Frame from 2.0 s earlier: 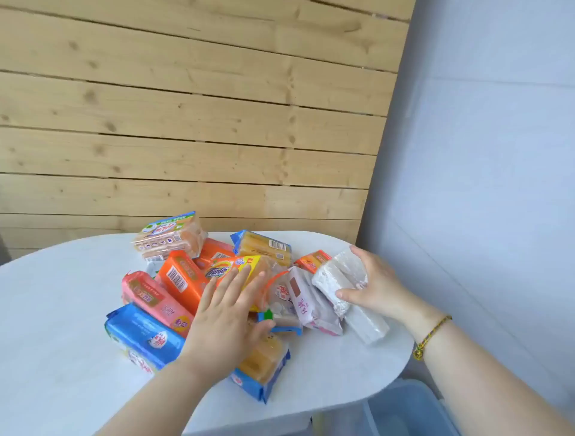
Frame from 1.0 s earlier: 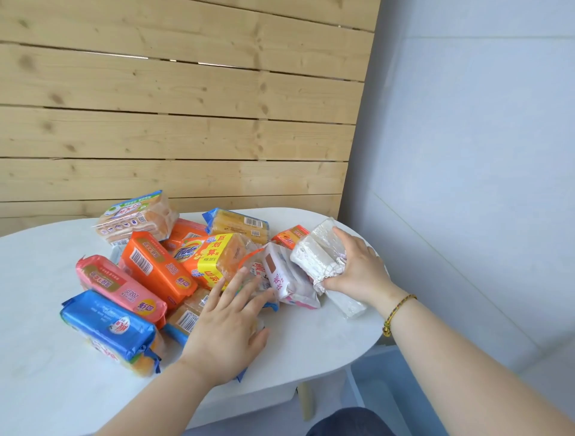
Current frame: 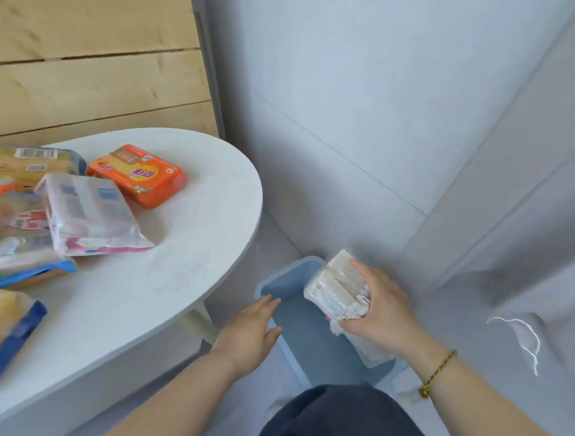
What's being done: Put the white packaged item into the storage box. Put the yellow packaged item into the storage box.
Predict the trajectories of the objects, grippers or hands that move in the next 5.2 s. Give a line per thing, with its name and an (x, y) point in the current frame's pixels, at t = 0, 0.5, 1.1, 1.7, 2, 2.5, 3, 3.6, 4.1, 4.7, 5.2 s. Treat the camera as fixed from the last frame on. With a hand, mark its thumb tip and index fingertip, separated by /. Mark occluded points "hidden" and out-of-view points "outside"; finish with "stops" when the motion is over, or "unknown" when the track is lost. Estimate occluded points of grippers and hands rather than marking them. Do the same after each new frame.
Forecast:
white soap bars in clear wrap: (341, 293) (300, 309) (297, 310) (313, 311) (309, 312) (300, 319) stops
orange and yellow Tide pack: (11, 211) (11, 211) (11, 211) (11, 211) (11, 211) (11, 211) (11, 211) (11, 211) (11, 211) outside outside
left hand: (279, 319)/(280, 288) (282, 318)/(262, 274) (283, 320)/(263, 272) (282, 324)/(266, 273) (288, 333)/(267, 281) (287, 332)/(268, 281) (287, 330)/(267, 282) (267, 297)/(286, 277) outside unknown
right hand: (331, 322)/(344, 256) (290, 327)/(307, 290) (282, 326)/(307, 292) (292, 310)/(337, 315) (290, 305)/(335, 320) (287, 320)/(321, 314) (286, 328)/(317, 307) (307, 260)/(296, 263) outside outside outside

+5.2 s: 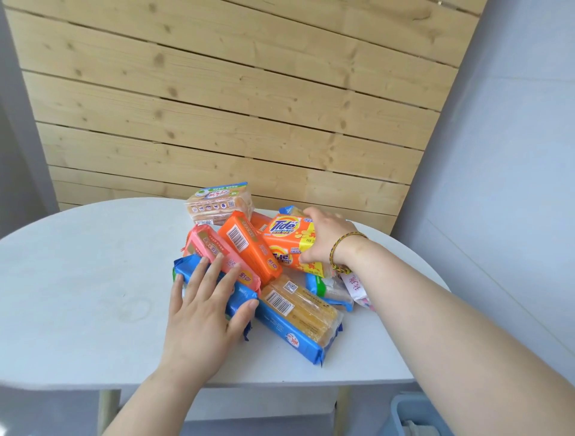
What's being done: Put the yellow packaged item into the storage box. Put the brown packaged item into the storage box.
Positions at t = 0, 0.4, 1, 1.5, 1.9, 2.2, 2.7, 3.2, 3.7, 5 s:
orange and yellow Tide pack: (293, 241) (363, 232) outside outside outside outside outside outside outside hidden
left hand: (258, 300)/(239, 251) (340, 336)/(316, 304) (500, 424)/(475, 432) outside/(423, 424) outside/(416, 431) outside/(416, 432) outside/(414, 433) outside/(416, 433) outside/(414, 433) (248, 294)/(251, 283)
right hand: (296, 257)/(301, 209) (366, 255)/(379, 197) outside outside outside outside outside outside outside (363, 297)/(368, 299)

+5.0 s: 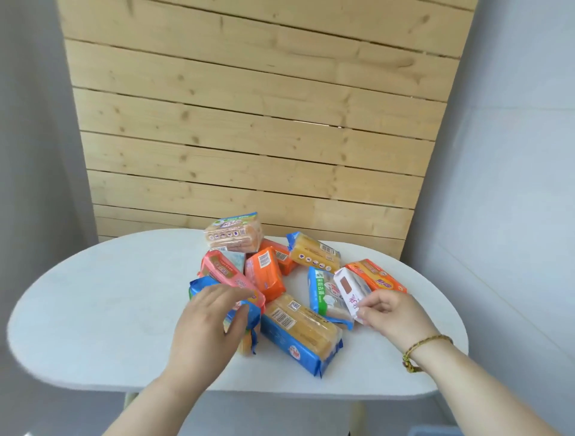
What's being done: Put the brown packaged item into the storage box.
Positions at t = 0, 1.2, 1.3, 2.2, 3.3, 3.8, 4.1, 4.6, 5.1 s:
brown soap multipack in clear wrap: (234, 234) (224, 232) (224, 231) (433, 282) outside outside outside outside outside
left hand: (247, 305)/(251, 297) (238, 279)/(231, 251) (237, 280)/(230, 251) (384, 308)/(377, 226) outside outside stops
right hand: (356, 311)/(357, 311) (227, 239)/(237, 208) (226, 239)/(237, 208) (424, 288)/(422, 255) outside outside outside outside outside

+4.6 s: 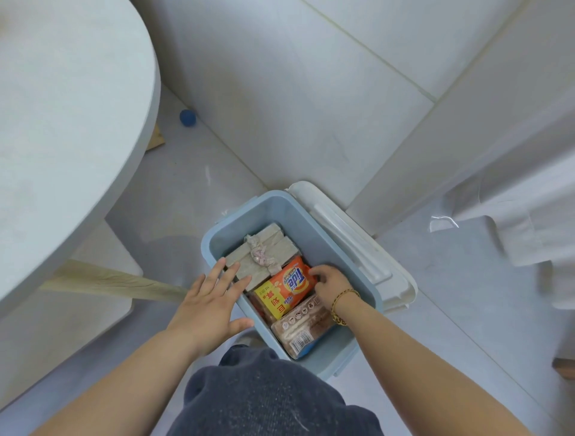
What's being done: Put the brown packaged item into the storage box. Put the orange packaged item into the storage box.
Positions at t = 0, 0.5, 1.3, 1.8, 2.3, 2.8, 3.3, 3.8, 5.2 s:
yellow soap bar with blue ends: outside outside outside outside outside outside outside hidden (317, 272)
left hand: (256, 312)/(250, 265) (255, 312)/(251, 265) (245, 290)/(251, 256) unknown
right hand: (317, 283)/(305, 269) (293, 282)/(297, 271) (322, 275)/(314, 270) (267, 168)/(239, 166) outside outside outside unknown

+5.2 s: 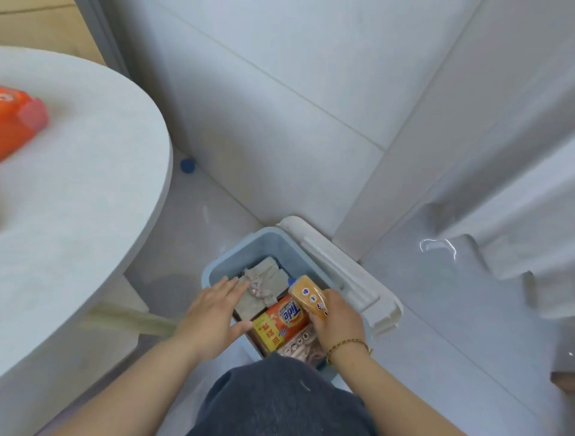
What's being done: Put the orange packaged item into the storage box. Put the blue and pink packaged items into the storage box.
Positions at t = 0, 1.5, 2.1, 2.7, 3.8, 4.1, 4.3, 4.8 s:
yellow soap bar with blue ends: (309, 297) (312, 305) (325, 318) (314, 311) hidden hidden hidden (303, 304)
small orange soap bar: (16, 120) (16, 120) (16, 120) (16, 120) (16, 120) (16, 120) outside outside
left hand: (255, 314)/(248, 270) (249, 333)/(247, 296) (249, 335)/(247, 296) (247, 333)/(243, 294) outside outside outside outside
right hand: (307, 307)/(314, 297) (294, 335)/(305, 301) (270, 317)/(292, 283) (272, 332)/(304, 299) outside outside outside outside

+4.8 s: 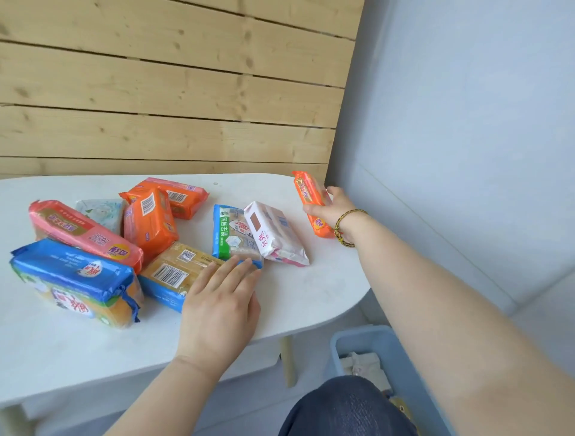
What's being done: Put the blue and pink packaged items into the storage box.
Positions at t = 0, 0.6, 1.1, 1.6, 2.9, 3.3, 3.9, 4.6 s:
small orange soap bar: (314, 203) (427, 315) (363, 361) (346, 359) (355, 354) stops
left hand: (248, 288)/(256, 274) (357, 335)/(369, 334) (338, 355)/(336, 329) (351, 362)/(336, 324) (360, 347)/(349, 325) (387, 328)/(397, 316) (223, 289)/(211, 248) (222, 286)/(212, 244)
right hand: (301, 205)/(321, 188) (414, 316)/(406, 308) (375, 369)/(365, 353) (356, 355)/(353, 338) (383, 352)/(385, 343) (412, 295)/(405, 292) (244, 230)/(277, 207) (252, 243)/(277, 220)

